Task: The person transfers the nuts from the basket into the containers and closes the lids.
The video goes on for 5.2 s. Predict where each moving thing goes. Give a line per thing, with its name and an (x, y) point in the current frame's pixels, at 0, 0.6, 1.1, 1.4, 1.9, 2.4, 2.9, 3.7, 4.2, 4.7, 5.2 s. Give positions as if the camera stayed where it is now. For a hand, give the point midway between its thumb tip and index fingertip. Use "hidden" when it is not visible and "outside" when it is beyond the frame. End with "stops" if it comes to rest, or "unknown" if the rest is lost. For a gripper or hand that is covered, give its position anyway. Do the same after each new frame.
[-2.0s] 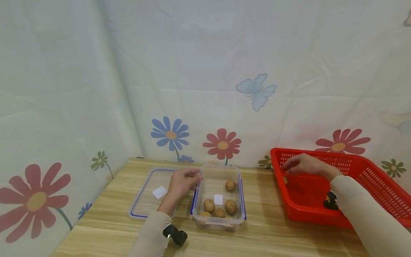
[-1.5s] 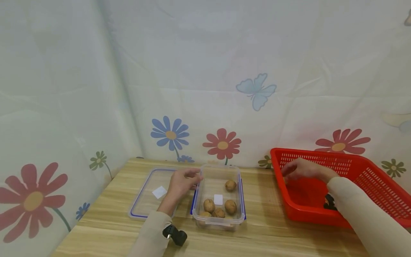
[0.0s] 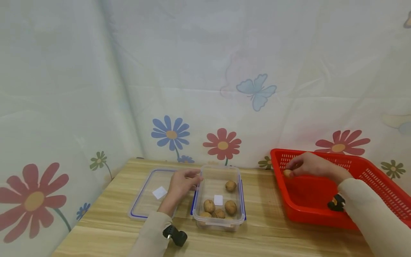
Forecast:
walnut: (288, 173) (289, 161) (281, 158) (273, 159) (257, 165) (241, 172) (229, 182) (221, 197) (220, 204) stops
right hand: (279, 172) (280, 160) (274, 158) (268, 159) (252, 163) (238, 171) (226, 180) (218, 194) (215, 201) (216, 200) (215, 197)

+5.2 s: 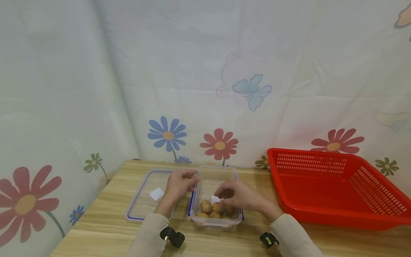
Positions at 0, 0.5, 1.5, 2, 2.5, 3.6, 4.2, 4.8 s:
left hand: (195, 174) (195, 174) (194, 173) (187, 164) (168, 160) (144, 167) (140, 177) (134, 185)
right hand: (213, 198) (214, 194) (215, 179) (207, 173) (194, 166) (169, 170) (166, 184) (165, 189)

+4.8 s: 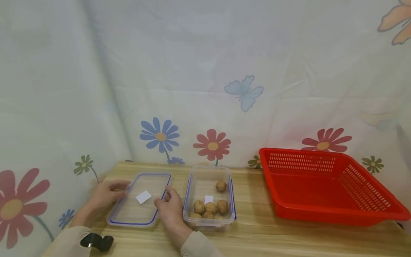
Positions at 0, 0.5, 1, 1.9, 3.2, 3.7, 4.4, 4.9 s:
clear plastic lid with blue rim: (141, 199) (138, 193) (141, 181) (178, 168) (209, 167) (213, 154) (214, 159) (213, 167)
left hand: (126, 187) (121, 182) (123, 168) (156, 155) (183, 159) (185, 157) stops
right hand: (158, 191) (156, 185) (163, 175) (200, 163) (230, 161) stops

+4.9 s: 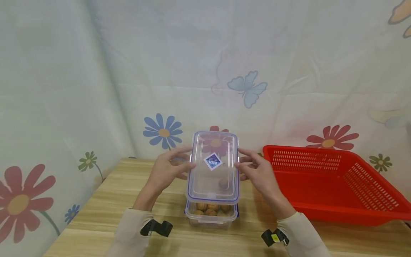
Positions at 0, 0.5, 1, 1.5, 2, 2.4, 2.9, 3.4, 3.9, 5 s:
clear plastic lid with blue rim: (214, 166) (213, 177) (213, 185) (213, 187) stops
left hand: (190, 156) (191, 166) (193, 173) (192, 175) (193, 178) (191, 177) (191, 180) stops
right hand: (233, 155) (229, 166) (226, 174) (226, 178) (225, 179) (226, 180) (228, 183) stops

